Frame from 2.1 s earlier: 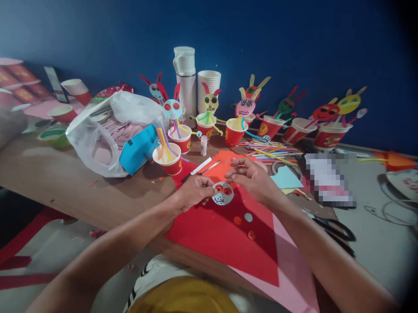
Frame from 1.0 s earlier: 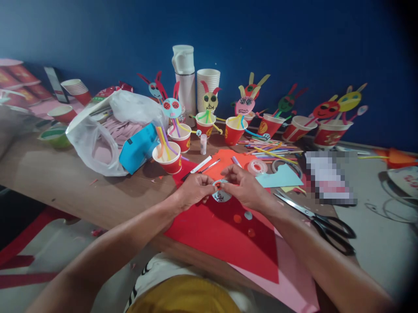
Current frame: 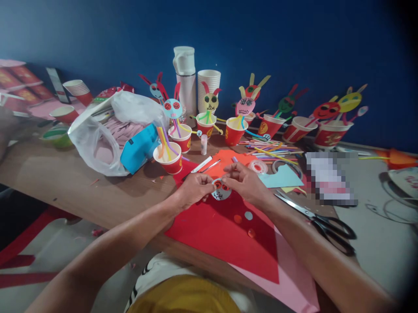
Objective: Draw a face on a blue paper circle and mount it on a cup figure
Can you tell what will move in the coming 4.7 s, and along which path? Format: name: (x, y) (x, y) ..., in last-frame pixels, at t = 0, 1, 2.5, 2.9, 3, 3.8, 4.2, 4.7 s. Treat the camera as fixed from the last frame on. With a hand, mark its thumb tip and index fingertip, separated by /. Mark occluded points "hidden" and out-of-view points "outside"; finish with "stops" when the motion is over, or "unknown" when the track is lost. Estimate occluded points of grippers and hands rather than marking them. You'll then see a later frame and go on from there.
light blue paper circle with drawn face: (221, 190) (228, 182) (236, 180) (253, 184) (254, 187) (251, 172) (243, 172) (242, 171)
red paper cup with yellow, orange and purple straws: (169, 159) (169, 159) (176, 179) (205, 217) (209, 221) (229, 200) (227, 201) (231, 203)
left hand: (215, 187)/(213, 189) (190, 180)/(192, 180) (166, 143)/(171, 142) (217, 170)/(223, 166) (221, 171)/(226, 168) (240, 163)/(235, 162) (241, 165)/(241, 164) (236, 165)/(245, 162)
right hand: (222, 179)/(225, 172) (227, 175)/(230, 166) (236, 168)/(241, 159) (261, 171)/(269, 157) (263, 173)/(272, 159) (258, 162)/(264, 149) (248, 164)/(255, 152) (247, 164)/(253, 152)

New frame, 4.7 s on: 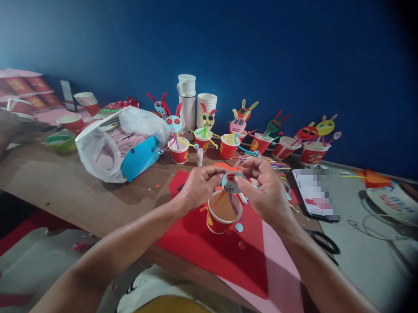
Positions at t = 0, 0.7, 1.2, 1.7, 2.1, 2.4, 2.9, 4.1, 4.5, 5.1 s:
red paper cup with yellow, orange and purple straws: (223, 213) (221, 216) (221, 216) (219, 222) (219, 223) (218, 223) stops
left hand: (227, 177)/(235, 174) (225, 182)/(233, 178) (229, 186)/(236, 179) (230, 188)/(235, 181) (232, 189)/(236, 182) (232, 189)/(234, 184) (230, 187)/(230, 185) (227, 184)/(229, 179) (227, 186)/(229, 183) (228, 188)/(231, 185)
right hand: (236, 176)/(241, 166) (235, 179)/(239, 170) (236, 180)/(238, 171) (236, 180)/(239, 171) (237, 180)/(240, 171) (235, 179)/(238, 171) (234, 180)/(237, 171) (240, 168)/(244, 164) (230, 178)/(237, 168) (230, 178)/(238, 169)

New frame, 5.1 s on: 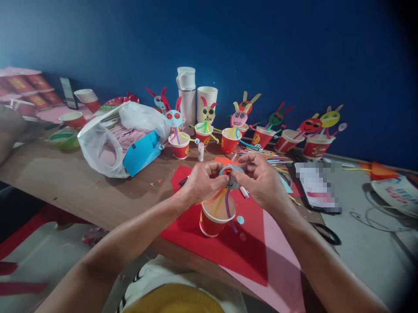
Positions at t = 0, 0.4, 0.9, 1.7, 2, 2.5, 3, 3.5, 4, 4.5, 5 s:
light blue paper circle with drawn face: (231, 176) (231, 176) (238, 169) (251, 153) (254, 151) (256, 150) (255, 148) (244, 144) (229, 137) (203, 145) (215, 157)
red paper cup with yellow, orange and purple straws: (216, 215) (215, 216) (218, 205) hidden hidden hidden hidden hidden (215, 187) (202, 193) (208, 206)
left hand: (229, 180)/(231, 177) (230, 180)/(233, 169) (227, 172)/(230, 162) (245, 170)/(248, 164) (248, 164)/(249, 160) (248, 160)/(249, 159) (248, 157)/(250, 153) (243, 155)/(244, 155) (227, 150)/(223, 149) (208, 154)/(205, 149) (218, 165)/(212, 163)
right hand: (231, 170)/(238, 162) (231, 171)/(239, 163) (238, 163)/(246, 157) (252, 151)/(262, 147) (254, 149)/(264, 145) (254, 149)/(264, 145) (254, 148)/(263, 144) (249, 141)/(261, 141) (261, 143)/(263, 146) (235, 174)/(240, 176) (232, 162)/(237, 168)

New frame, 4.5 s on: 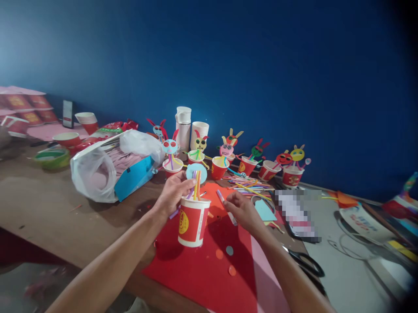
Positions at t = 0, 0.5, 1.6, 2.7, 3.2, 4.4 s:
light blue paper circle with drawn face: (197, 174) (206, 185) (215, 191) (215, 191) (215, 192) (212, 188)
red paper cup with yellow, orange and purple straws: (193, 221) (199, 234) (203, 237) (204, 236) (203, 231) (203, 230)
left hand: (201, 182)/(198, 177) (209, 193)/(204, 190) (217, 201)/(212, 199) (218, 202)/(214, 202) (215, 202)/(213, 205) (211, 197)/(210, 194)
right hand: (225, 201)/(229, 203) (222, 191)/(225, 196) (215, 193)/(222, 199) (216, 194)/(221, 201) (215, 196)/(222, 202) (215, 195)/(216, 193)

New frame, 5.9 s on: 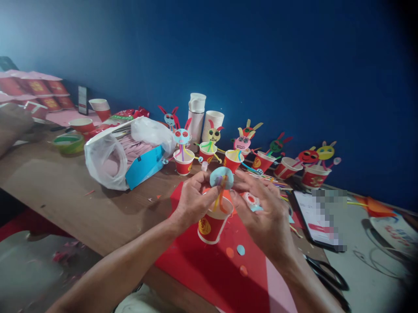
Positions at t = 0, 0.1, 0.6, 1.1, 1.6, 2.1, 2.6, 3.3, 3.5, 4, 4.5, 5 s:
light blue paper circle with drawn face: (221, 179) (222, 179) (222, 180) (224, 180) (224, 181) (225, 184) (226, 184) (226, 189) (223, 189) (219, 185) (218, 184) (221, 190)
red paper cup with yellow, orange and purple straws: (214, 222) (214, 223) (212, 222) (211, 221) (213, 226) (213, 230) (214, 234) (220, 231) (218, 235) (215, 239) (222, 235) (240, 239)
left hand: (224, 187)/(219, 184) (224, 187)/(220, 184) (221, 188)/(220, 186) (221, 187)/(220, 187) (226, 190)/(221, 187) (226, 192)/(220, 189) (227, 192)/(220, 189) (233, 194)/(233, 190) (233, 193)/(233, 195) (226, 187)/(227, 190) (225, 185)/(227, 188) (231, 192)/(228, 193)
right hand: (234, 193)/(235, 173) (234, 193)/(234, 177) (238, 189)/(235, 189) (234, 193)/(232, 193) (238, 188)/(237, 191) (237, 188)/(237, 181) (238, 189)/(236, 194) (235, 191)/(235, 199) (235, 193)/(236, 202) (239, 188)/(231, 183) (226, 189)/(223, 190) (230, 193)/(230, 200)

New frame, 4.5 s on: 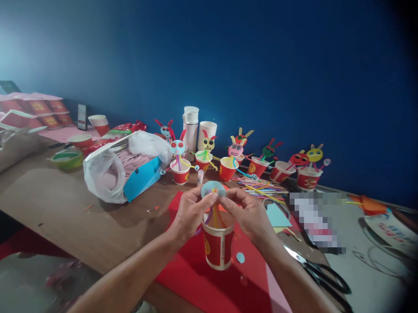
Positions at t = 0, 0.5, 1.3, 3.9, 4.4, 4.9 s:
light blue paper circle with drawn face: (213, 192) (216, 198) (181, 172) (192, 185) (202, 193) (197, 191)
red paper cup with yellow, orange and purple straws: (218, 243) (236, 246) (225, 195) (227, 220) (240, 245) (226, 243)
black-handled scissors: (313, 270) (313, 270) (313, 270) hidden (241, 204) (220, 204)
left hand: (219, 193)/(221, 196) (225, 200)/(223, 201) (190, 172)/(192, 170) (199, 183)/(197, 184) (208, 192)/(208, 191) (204, 188)/(205, 191)
right hand: (220, 196)/(218, 198) (225, 201)/(226, 207) (247, 199)/(244, 202) unknown

